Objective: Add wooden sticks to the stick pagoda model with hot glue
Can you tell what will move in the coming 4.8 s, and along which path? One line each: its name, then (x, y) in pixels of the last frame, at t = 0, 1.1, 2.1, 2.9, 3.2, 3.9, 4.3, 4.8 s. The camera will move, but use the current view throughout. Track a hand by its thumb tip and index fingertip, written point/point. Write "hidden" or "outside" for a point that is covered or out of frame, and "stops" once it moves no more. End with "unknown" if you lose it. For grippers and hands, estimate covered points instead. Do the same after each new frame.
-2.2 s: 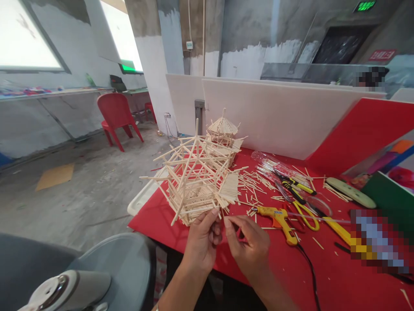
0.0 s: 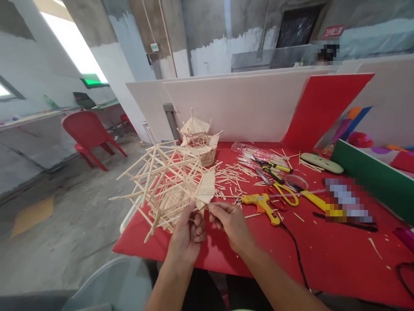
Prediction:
short wooden stick: (203, 204) (201, 205) (216, 230) (199, 229) (194, 234) (183, 215) (184, 218) (187, 218)
left hand: (196, 201)/(195, 217) (196, 208)/(194, 219) (207, 238)/(212, 231) (199, 221)/(211, 220) (193, 221)/(203, 217) (182, 214)/(182, 215) (183, 211)/(182, 215) (185, 209)/(183, 215)
right hand: (209, 204)/(208, 215) (205, 206)/(207, 217) (212, 225)/(218, 230) (205, 241)/(201, 244) (200, 240)/(197, 244) (188, 225)/(185, 227) (187, 231)/(185, 227) (194, 236)/(190, 229)

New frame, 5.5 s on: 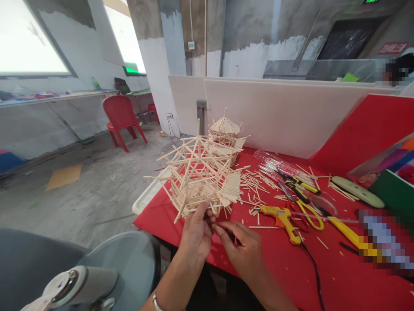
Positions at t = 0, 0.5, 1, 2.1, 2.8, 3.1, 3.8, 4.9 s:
short wooden stick: (211, 207) (211, 208) (210, 207) (229, 198) stops
left hand: (212, 200)/(208, 206) (209, 200)/(208, 205) (209, 201)/(208, 204) (226, 198)/(227, 208) (230, 200)/(224, 211) (229, 201)/(224, 210) stops
right hand: (219, 231)/(216, 226) (279, 216)/(277, 212) (280, 221)/(277, 216) (239, 206)/(232, 200) (239, 205)/(231, 199) (239, 206)/(231, 199) (242, 204)/(232, 198) (241, 203)/(232, 199)

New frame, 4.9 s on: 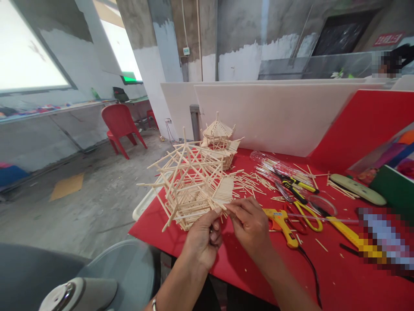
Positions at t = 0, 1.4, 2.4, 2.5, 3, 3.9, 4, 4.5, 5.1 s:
yellow hot glue gun: (281, 219) (281, 219) (286, 206) (278, 202) (231, 198) (224, 199) (224, 199) (217, 198) (217, 197)
short wooden stick: (221, 205) (220, 206) (216, 208) (216, 208) (211, 207) stops
right hand: (233, 210)/(223, 206) (241, 211)/(235, 199) (282, 224)/(283, 215) (268, 222)/(276, 214) (241, 204)/(246, 196) (242, 205)/(243, 195) (241, 205)/(244, 195) (236, 203)/(238, 194) (234, 201)/(238, 192)

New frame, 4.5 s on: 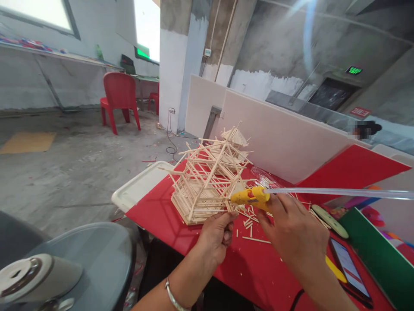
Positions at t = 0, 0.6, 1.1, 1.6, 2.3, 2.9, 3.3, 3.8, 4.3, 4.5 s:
right hand: (264, 206)/(268, 199) (261, 204)/(267, 196) (261, 204)/(266, 195) (264, 205)/(268, 196) (262, 204)/(267, 195) (268, 206)/(273, 197) (267, 206)/(273, 197) (268, 206)/(272, 196) (271, 207)/(274, 196) (273, 208)/(274, 196)

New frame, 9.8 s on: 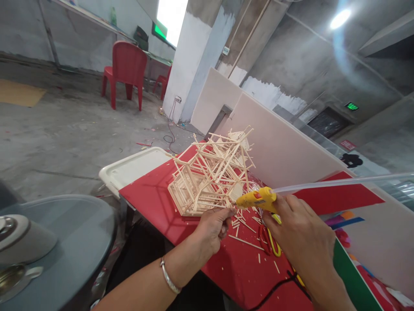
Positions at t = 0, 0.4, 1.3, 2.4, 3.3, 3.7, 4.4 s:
yellow hot glue gun: (261, 199) (259, 196) (256, 193) (255, 192) (257, 194) (262, 198) (265, 200)
right hand: (269, 208)/(273, 199) (266, 205)/(271, 196) (264, 201)/(268, 195) (264, 201)/(267, 192) (266, 202)/(268, 194) (271, 207)/(274, 200) (273, 209)/(277, 201)

